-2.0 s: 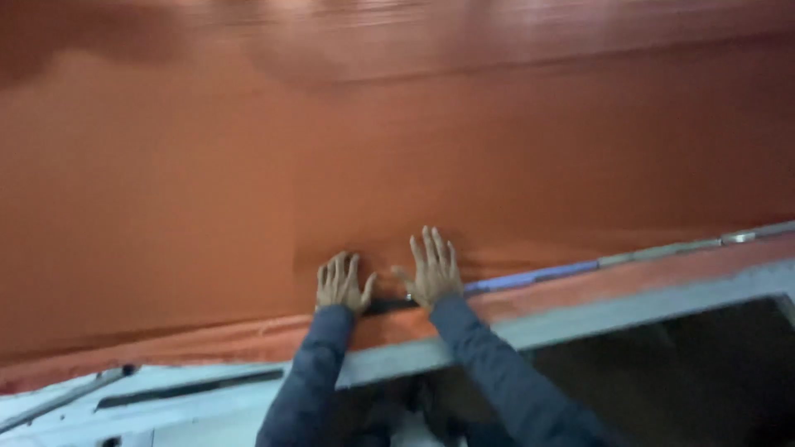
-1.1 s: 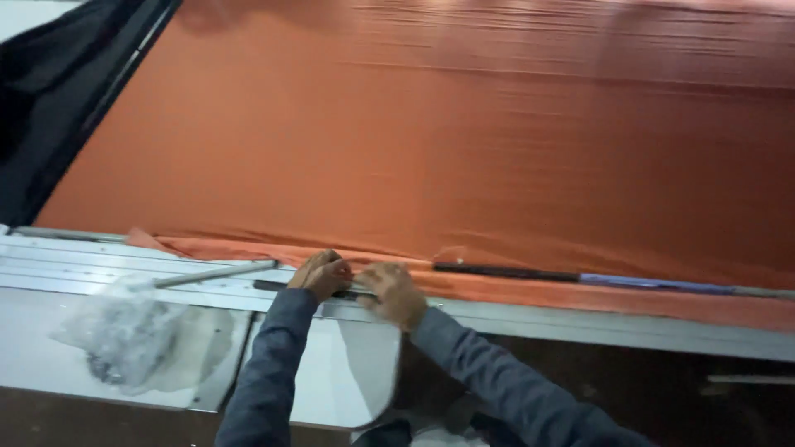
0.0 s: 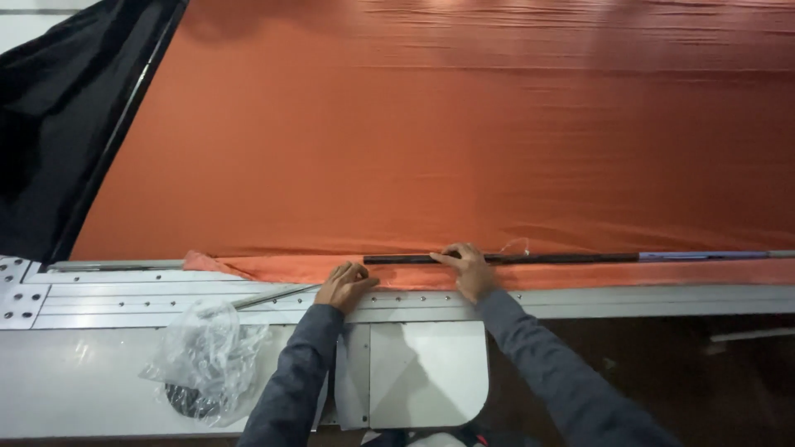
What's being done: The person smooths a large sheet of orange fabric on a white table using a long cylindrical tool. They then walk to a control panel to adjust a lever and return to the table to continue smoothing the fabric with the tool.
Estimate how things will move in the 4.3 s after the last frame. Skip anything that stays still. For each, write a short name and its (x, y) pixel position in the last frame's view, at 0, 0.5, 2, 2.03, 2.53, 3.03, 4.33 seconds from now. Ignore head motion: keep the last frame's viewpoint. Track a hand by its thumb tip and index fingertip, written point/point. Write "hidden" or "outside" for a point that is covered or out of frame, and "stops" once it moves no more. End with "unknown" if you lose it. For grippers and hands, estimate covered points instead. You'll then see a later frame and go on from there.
black clamp rod: (422, 258) (428, 258) (428, 268) (427, 262) (437, 268) stops
light grey clamp rod: (258, 300) (258, 300) (258, 300) (258, 300) (258, 300) (272, 300) (289, 262)
large orange fabric sheet: (453, 130) (459, 127) (459, 127) (459, 127) (459, 127) (408, 134) (348, 132)
left hand: (371, 288)/(374, 284) (387, 250)/(389, 252) (422, 231)/(396, 212) (421, 231)/(397, 212) (387, 246)/(388, 238) (278, 281)/(279, 275) (211, 289)/(216, 288)
right hand: (462, 266)/(431, 255) (464, 268)/(435, 256) (441, 235)/(462, 211) (441, 234)/(462, 211) (443, 235)/(459, 212) (279, 305)/(274, 284) (265, 264)/(255, 256)

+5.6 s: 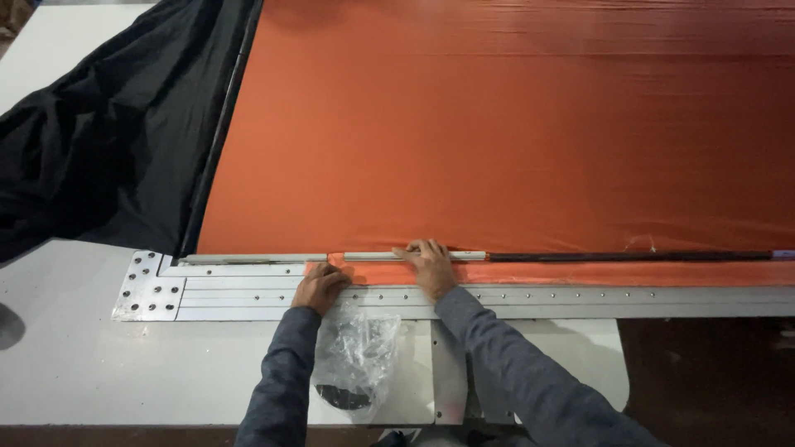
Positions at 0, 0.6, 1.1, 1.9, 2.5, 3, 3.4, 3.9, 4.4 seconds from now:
left hand: (346, 283)/(346, 282) (393, 225)/(377, 208) (398, 227)/(373, 205) (398, 227)/(380, 205) (395, 226)/(381, 206) (546, 276)/(532, 245) (714, 320)/(702, 286) outside outside
right hand: (405, 262)/(395, 253) (404, 262)/(396, 254) (407, 244)/(410, 245) (420, 224)/(438, 200) (444, 248)/(456, 224) (557, 278)/(568, 256) (747, 333)/(760, 314) outside outside

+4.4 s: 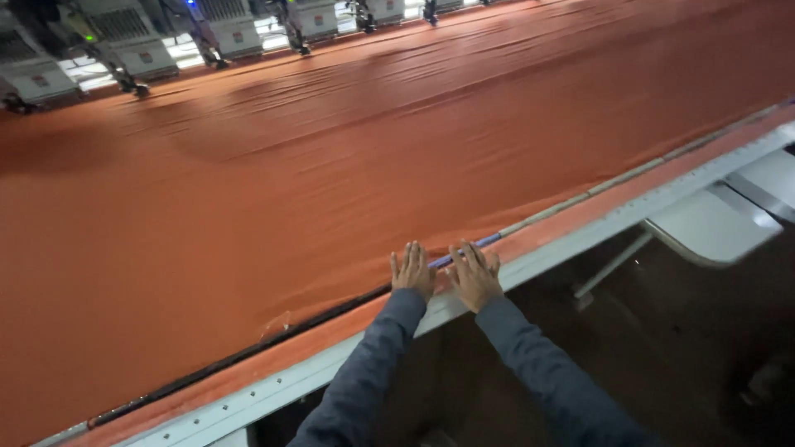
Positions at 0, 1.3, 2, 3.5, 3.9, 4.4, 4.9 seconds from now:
left hand: (438, 270)/(422, 251) (531, 231)/(509, 221) (687, 237)/(656, 229) (755, 273)/(745, 249) (758, 276)/(767, 249) (761, 273)/(771, 245) (763, 273)/(776, 247)
right hand: (445, 269)/(450, 249) (557, 212)/(549, 195) (691, 222)/(671, 207) (784, 259)/(781, 234) (787, 265)/(789, 239) (780, 263)/(783, 237) (773, 267)/(774, 241)

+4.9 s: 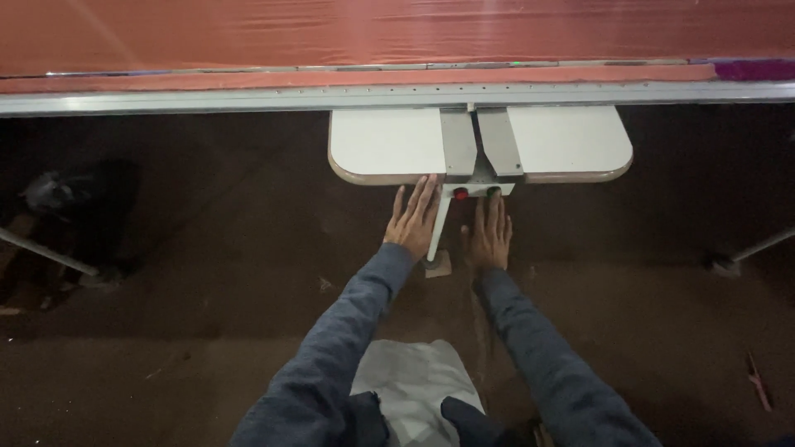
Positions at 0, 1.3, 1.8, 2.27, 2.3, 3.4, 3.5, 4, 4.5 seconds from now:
left hand: (425, 222)/(442, 190) (405, 225)/(419, 189) (397, 216)/(407, 175) (386, 204)/(396, 156) (387, 206)/(396, 158) (384, 205)/(394, 159) (384, 206)/(394, 160) stops
right hand: (463, 228)/(480, 197) (450, 231)/(472, 198) (453, 208)/(476, 176) (446, 189)/(467, 153) (445, 188)/(466, 153) (443, 180)/(463, 146) stops

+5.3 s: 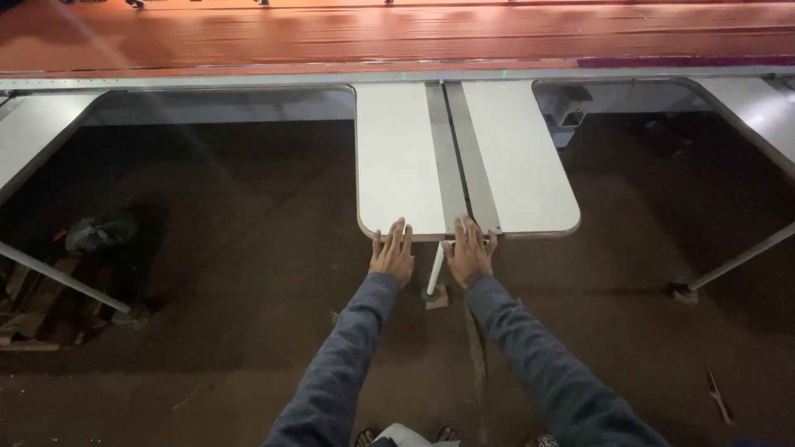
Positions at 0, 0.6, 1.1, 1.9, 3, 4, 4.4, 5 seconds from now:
left hand: (411, 258)/(410, 229) (413, 260)/(412, 238) (425, 256)/(424, 244) (364, 263)/(377, 236) (400, 247)/(408, 225) (413, 253)/(421, 228) (420, 255)/(433, 234) (419, 252)/(432, 232)
right hand: (442, 241)/(455, 222) (447, 247)/(455, 231) (454, 245)/(465, 229) (386, 241)/(382, 236) (437, 230)/(445, 221) (462, 232)/(467, 244) (458, 244)/(465, 246) (456, 239)/(464, 245)

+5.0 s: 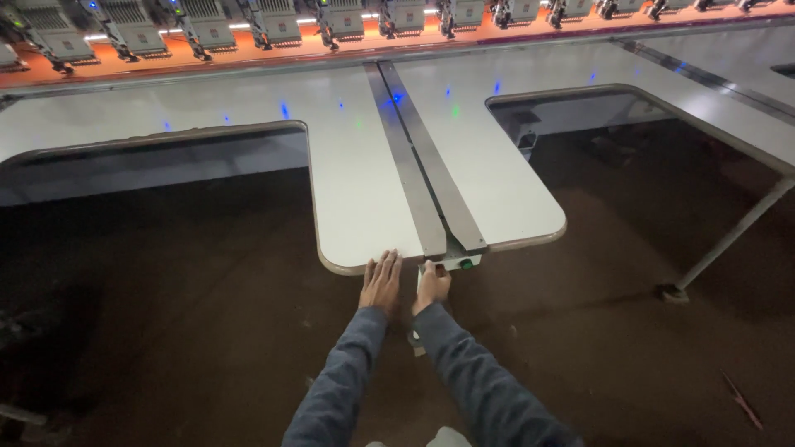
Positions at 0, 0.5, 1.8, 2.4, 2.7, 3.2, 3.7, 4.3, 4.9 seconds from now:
left hand: (390, 282)/(401, 256) (387, 290)/(393, 258) (130, 405)/(116, 355) outside outside outside outside outside outside
right hand: (430, 260)/(440, 267) (425, 268)/(447, 262) (157, 346)/(168, 311) outside outside outside outside outside outside

